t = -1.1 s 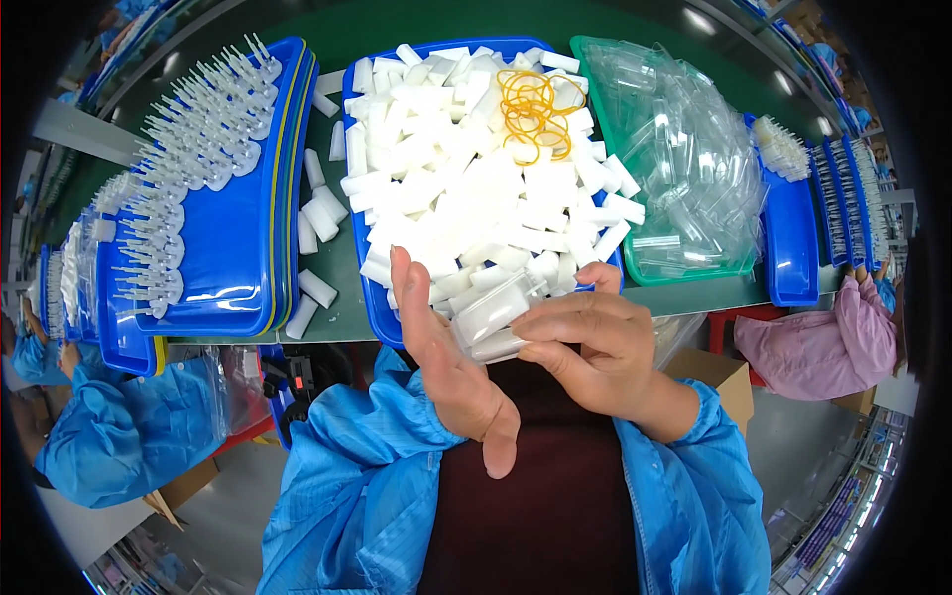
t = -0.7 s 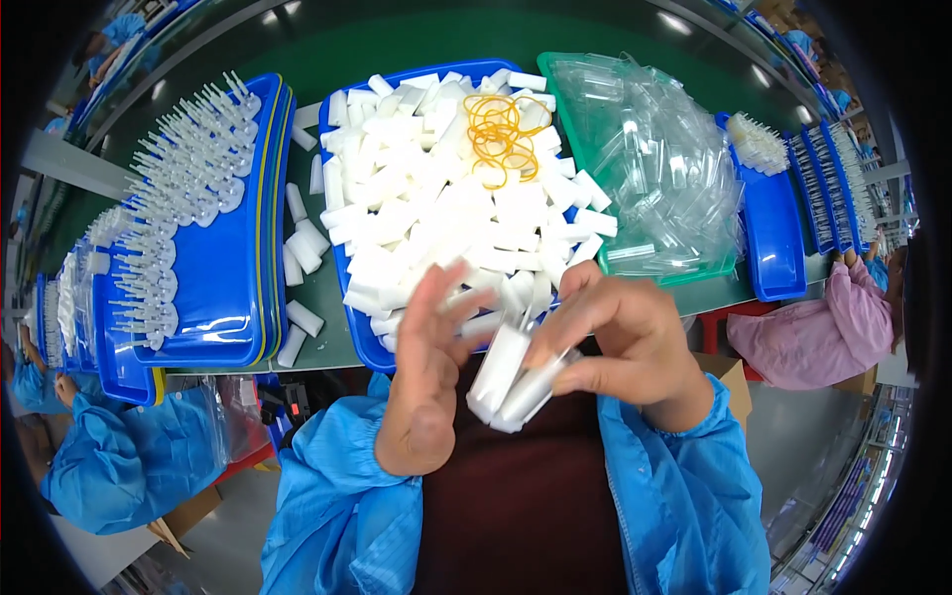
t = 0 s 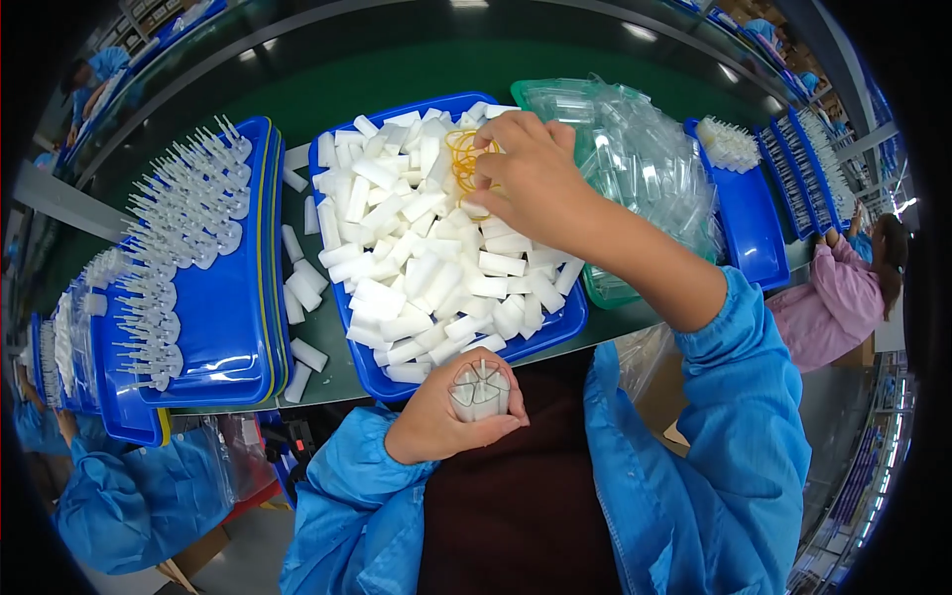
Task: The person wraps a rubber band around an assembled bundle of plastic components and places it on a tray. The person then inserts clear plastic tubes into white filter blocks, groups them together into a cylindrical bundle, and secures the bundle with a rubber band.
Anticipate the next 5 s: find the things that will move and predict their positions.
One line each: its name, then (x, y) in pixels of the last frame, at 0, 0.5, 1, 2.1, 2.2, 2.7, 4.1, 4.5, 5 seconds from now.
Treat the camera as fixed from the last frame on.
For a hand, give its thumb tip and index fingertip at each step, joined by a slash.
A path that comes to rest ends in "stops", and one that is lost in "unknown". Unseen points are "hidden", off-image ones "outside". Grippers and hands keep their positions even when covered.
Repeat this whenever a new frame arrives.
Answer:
bundle of clear tubes with white filter blocks: (480, 393) (443, 380) (471, 404) (516, 387) (519, 391) (524, 395) (519, 362) (530, 371) (534, 352)
yellow rubber band: hidden (490, 323) (507, 351) (493, 401) (491, 399) hidden (519, 362) (531, 371) (534, 354)
left hand: (513, 429)/(510, 384) (494, 392)/(468, 354) (511, 437)/(471, 307) (534, 398)/(452, 297) (545, 399)/(452, 287) (549, 406)/(453, 310) (529, 362)/(497, 287) (517, 368)/(505, 284) (531, 370)/(500, 294)
right hand: (482, 198)/(486, 180) (523, 317)/(532, 305) (673, 295)/(567, 278) (507, 407)/(503, 366) (498, 430)/(495, 375) (489, 436)/(496, 394) (529, 395)/(527, 324) (533, 404)/(537, 322) (532, 390)/(539, 314)

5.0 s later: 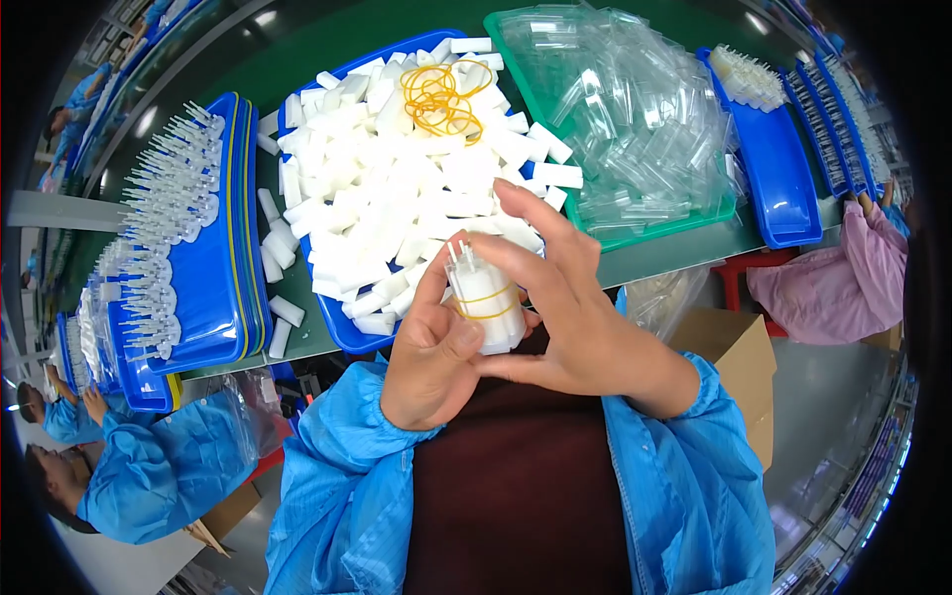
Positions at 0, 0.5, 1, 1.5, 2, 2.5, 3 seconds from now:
left hand: (475, 323)/(460, 238) (492, 330)/(479, 240) (475, 325)/(475, 236) (475, 326)/(481, 232) (467, 336)/(493, 244) (478, 325)/(485, 245) (478, 331)/(509, 246)
right hand: (491, 346)/(475, 258) (506, 340)/(488, 263) (501, 344)/(488, 244) (507, 338)/(499, 247) (500, 346)/(492, 251) (501, 341)/(491, 252) (508, 344)/(501, 257)

